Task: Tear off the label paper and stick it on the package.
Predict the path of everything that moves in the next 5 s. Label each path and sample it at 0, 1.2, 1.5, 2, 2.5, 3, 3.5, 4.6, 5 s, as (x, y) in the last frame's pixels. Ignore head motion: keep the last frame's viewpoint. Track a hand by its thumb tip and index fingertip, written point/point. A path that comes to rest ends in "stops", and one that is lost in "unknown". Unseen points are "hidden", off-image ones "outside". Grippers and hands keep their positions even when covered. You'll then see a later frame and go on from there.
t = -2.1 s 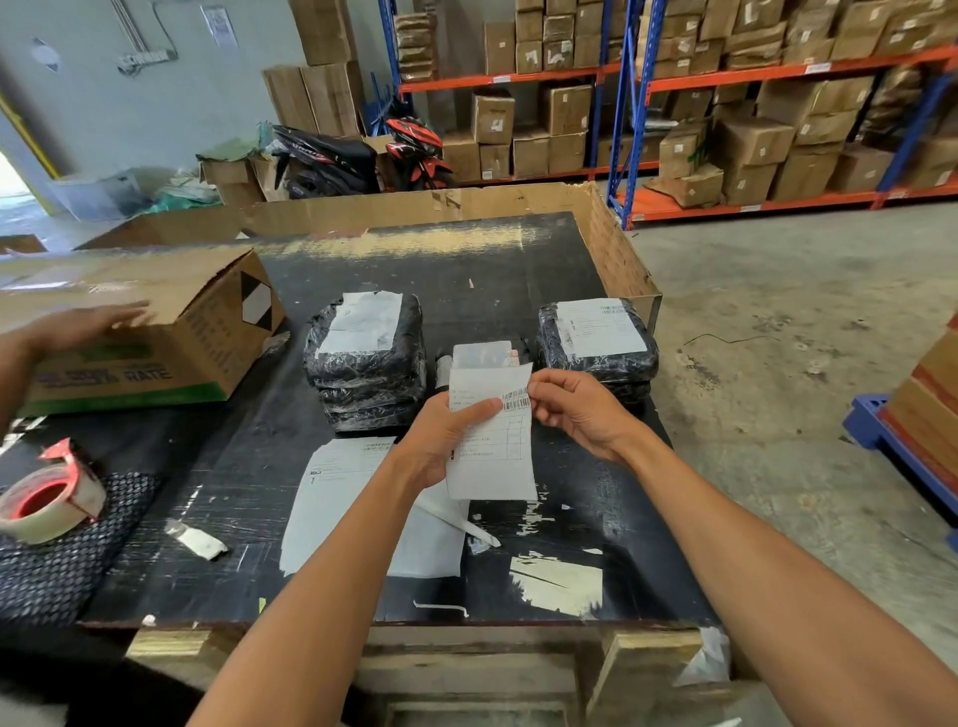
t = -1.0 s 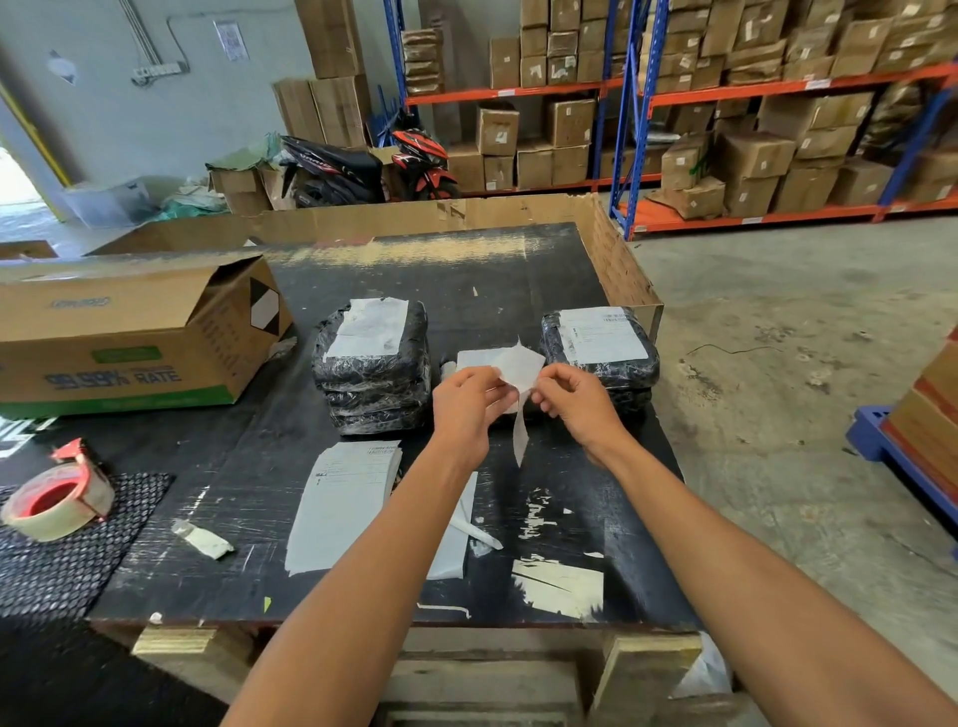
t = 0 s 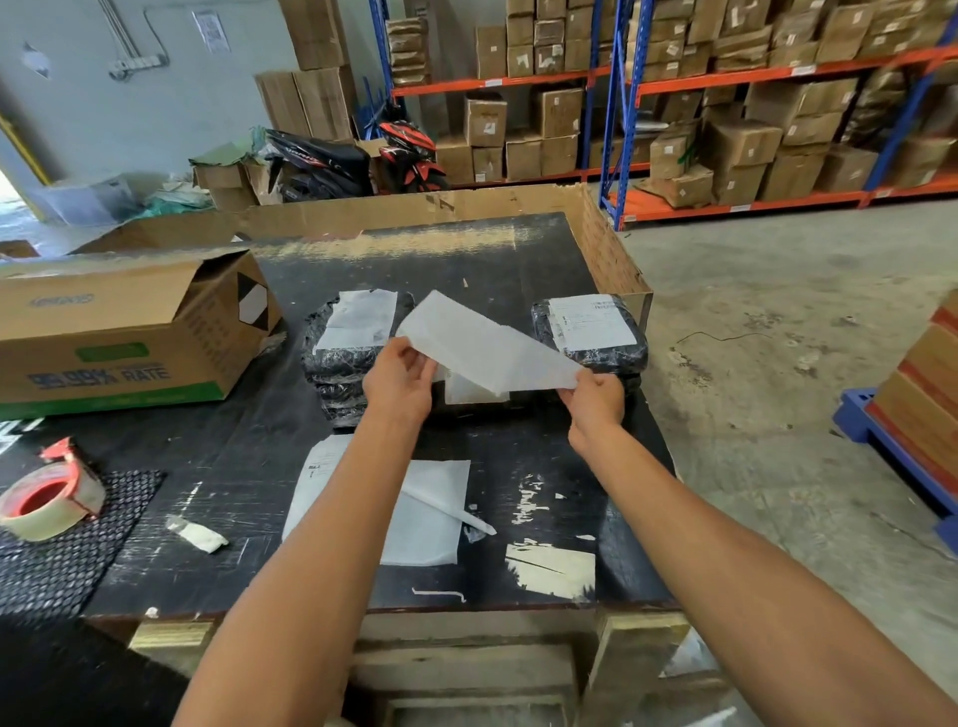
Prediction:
white shipping label: (454, 337) (446, 323) (506, 326) (516, 349) (482, 325) (478, 349) (477, 352) (487, 367) (484, 369)
translucent label backing paper: (531, 364) (475, 496) stops
left hand: (419, 342)/(420, 338) (426, 312)/(426, 307) (488, 319)/(489, 314) (494, 374)/(494, 371) (439, 333)/(446, 337) (448, 365)/(438, 355) (452, 375)/(437, 358) (473, 345)/(470, 341) (466, 338)/(465, 342)
right hand: (579, 375)/(573, 380) (500, 397)/(515, 344) (537, 359)/(537, 344) (535, 356)/(536, 351) (509, 331)/(509, 332) (514, 354)/(523, 337) (513, 362)/(518, 345) (503, 354)/(496, 336) (496, 347)/(493, 331)

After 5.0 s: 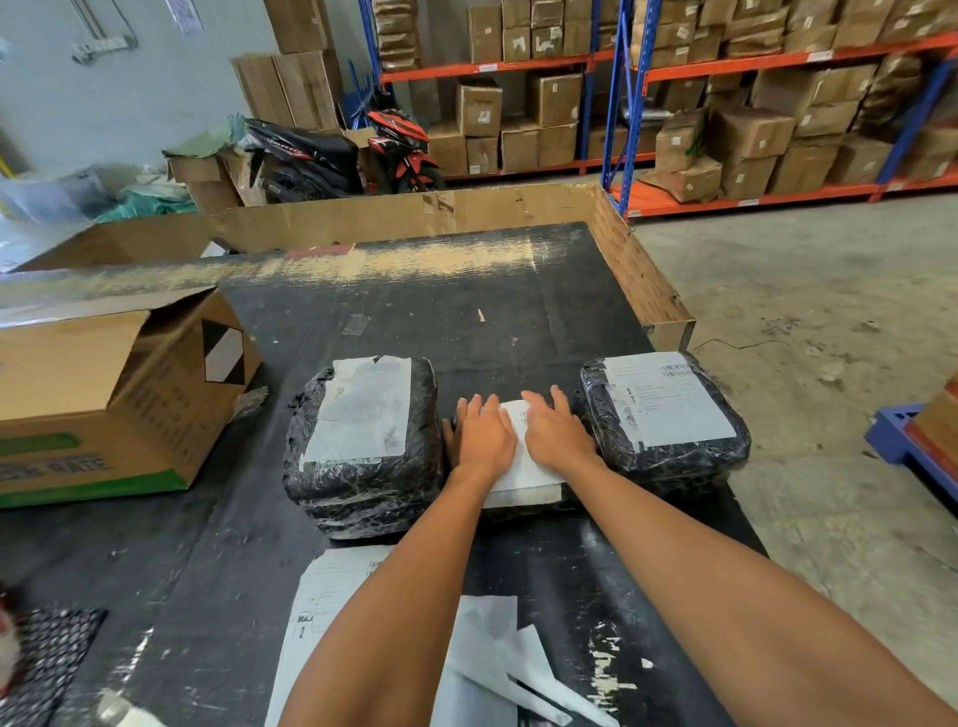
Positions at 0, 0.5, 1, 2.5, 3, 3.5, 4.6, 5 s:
white shipping label: (519, 445) (519, 444) (503, 431) (661, 371) (679, 375) stops
black wrapped package: (519, 457) (519, 459) (512, 444) (658, 386) (675, 389) stops
white shipping label: hidden hidden hidden hidden hidden (369, 640) (393, 611) (415, 603)
left hand: (497, 407)/(490, 403) (490, 432)/(466, 406) (464, 436)/(450, 419) (530, 474)/(514, 442) (494, 528)/(510, 528) (348, 609)/(354, 575) (342, 593)/(348, 558) (331, 595)/(345, 559)
right hand: (535, 418)/(527, 392) (541, 440)/(575, 414) (523, 408)/(537, 387) (728, 363)/(718, 339) (546, 501)/(526, 494) (377, 595)/(421, 631) (413, 570)/(445, 586) (465, 562)/(466, 568)

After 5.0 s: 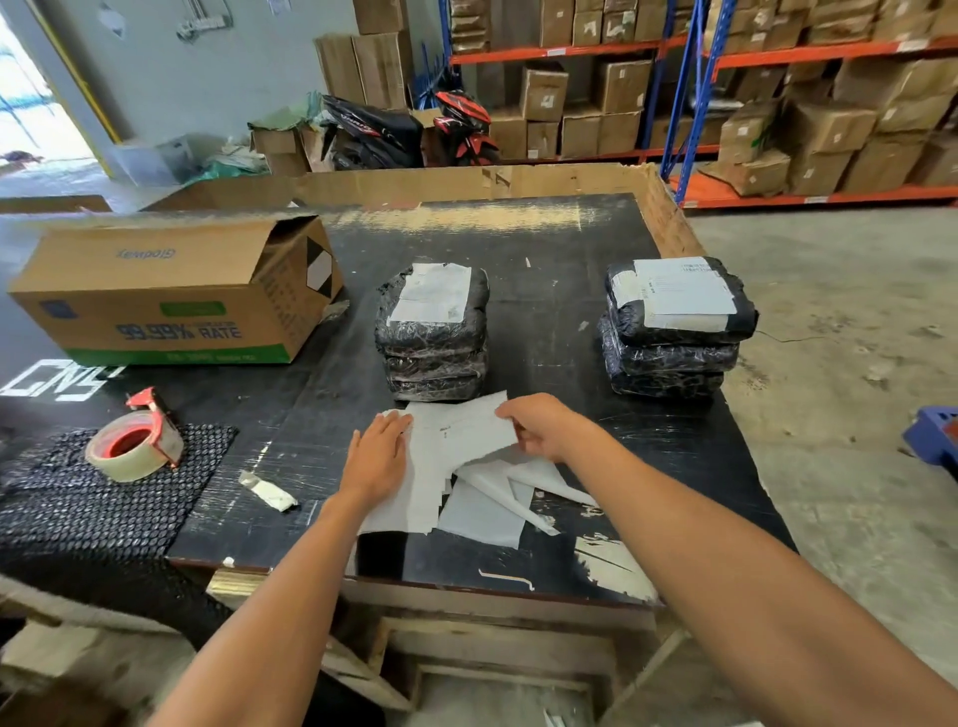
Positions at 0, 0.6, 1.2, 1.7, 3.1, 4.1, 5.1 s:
white shipping label: (461, 433) (537, 373) (526, 353) (500, 325) (591, 351) (567, 350) (474, 217)
left hand: (398, 433)/(407, 416) (535, 369)/(537, 365) (520, 341)/(522, 338) (514, 324)/(499, 321) (558, 321)/(566, 323) (534, 322)/(543, 320) (451, 226)/(450, 223)
right hand: (500, 415)/(500, 417) (571, 353)/(568, 351) (562, 373)/(560, 362) (540, 371)/(539, 367) (572, 326)/(566, 332) (576, 335)/(582, 330) (598, 400)/(580, 407)

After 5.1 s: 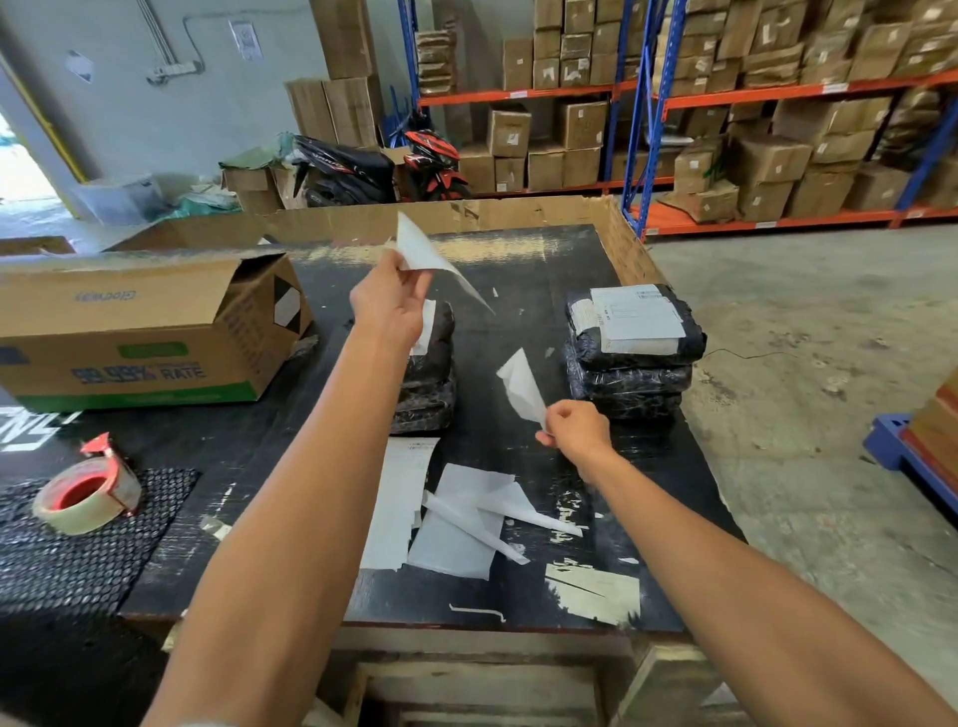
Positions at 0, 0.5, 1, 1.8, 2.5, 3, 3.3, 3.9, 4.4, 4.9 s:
white shipping label: (431, 255) (477, 316) (526, 403) (512, 371) (413, 309) (398, 318) (402, 319) (402, 326) stops
black wrapped package: (425, 339) (425, 339) (425, 339) (425, 339) (425, 339) (425, 339) (425, 339) (425, 339) (425, 339) (391, 339)
translucent label backing paper: (522, 388) (477, 493) stops
left hand: (410, 263)/(409, 261) (451, 291)/(458, 294) (504, 416)/(511, 416) (481, 355)/(482, 358) (377, 300)/(382, 291) (365, 315)/(347, 290) (363, 315)/(348, 281) (375, 320)/(384, 296) (390, 305)/(392, 297) (376, 315)/(368, 293)
right hand: (563, 425)/(545, 432) (528, 405)/(514, 409) (535, 381)/(531, 394) (541, 374)/(541, 379) (446, 322)/(463, 310) (426, 323)/(441, 312) (433, 329)/(443, 314) (426, 322)/(415, 319) (425, 308)/(435, 297) (403, 325)/(462, 319)

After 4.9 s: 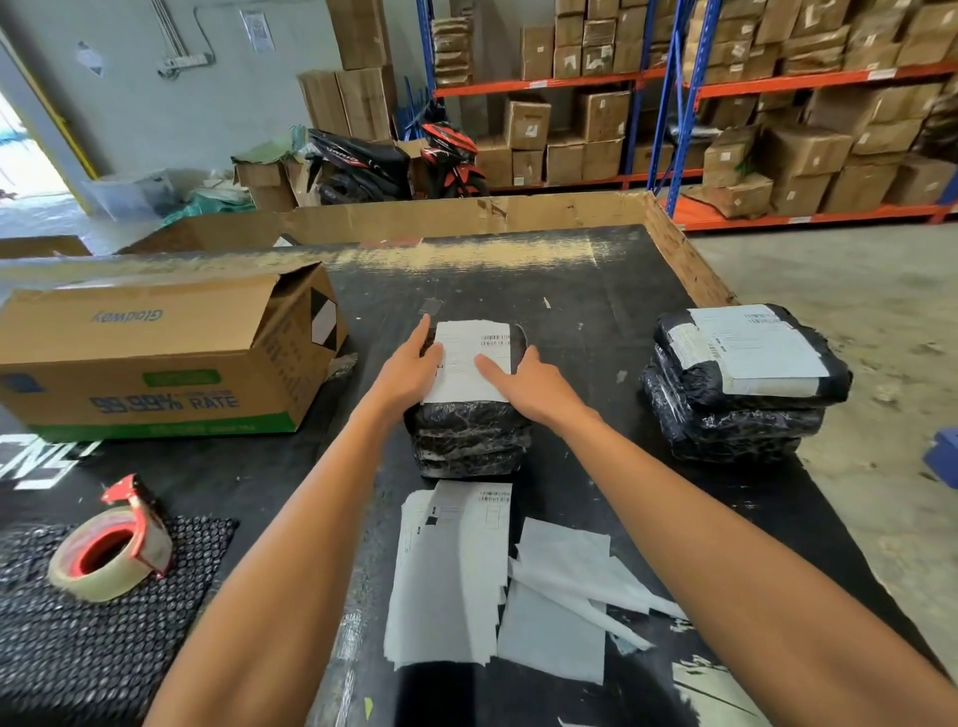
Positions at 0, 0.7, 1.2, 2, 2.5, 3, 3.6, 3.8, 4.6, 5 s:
white shipping label: (469, 361) (466, 360) (543, 382) (784, 502) (795, 501) stops
black wrapped package: (469, 376) (473, 376) (539, 401) (772, 518) (785, 518) stops
white shipping label: hidden hidden hidden hidden hidden (471, 544) (556, 490) (596, 493) (612, 499) (603, 506)
left hand: (439, 341)/(427, 314) (427, 366)/(420, 347) (461, 369)/(476, 384) (522, 445)/(498, 397) (493, 460)/(503, 424) (443, 512)/(449, 492) (450, 487)/(449, 484) (535, 452)/(548, 490) (620, 468)/(606, 452) (611, 475)/(598, 457)
right hand: (477, 356)/(535, 344) (489, 334)/(503, 354) (575, 356)/(571, 377) (818, 474)/(799, 496) (680, 465)/(661, 456) (487, 503)/(515, 515) (584, 470)/(575, 471) (619, 460)/(607, 452) (667, 457)/(654, 459) (652, 461)/(650, 469)

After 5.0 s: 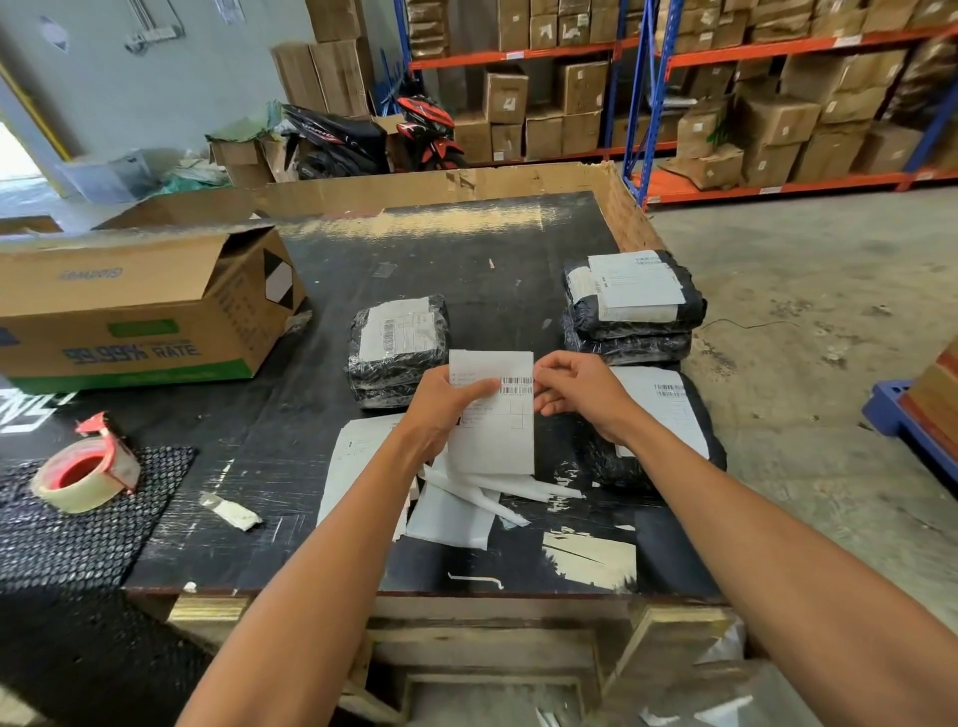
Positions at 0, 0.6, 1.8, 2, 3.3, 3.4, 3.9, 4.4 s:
white shipping label: (491, 412) (491, 418) (525, 356) (514, 355) (440, 338) (444, 343) (523, 343) (495, 361)
left hand: (498, 388)/(494, 377) (499, 391)/(504, 381) (489, 333)/(494, 332) (490, 338)/(496, 334) (405, 323)/(409, 319) (416, 325)/(417, 322) (468, 308)/(493, 313) (459, 367)/(463, 370)
right hand: (532, 375)/(529, 381) (531, 378)/(524, 380) (541, 348)/(539, 352) (526, 322)/(517, 338) (517, 402)/(520, 367) (508, 374)/(515, 332) (550, 330)/(546, 331) (520, 356)/(519, 354)

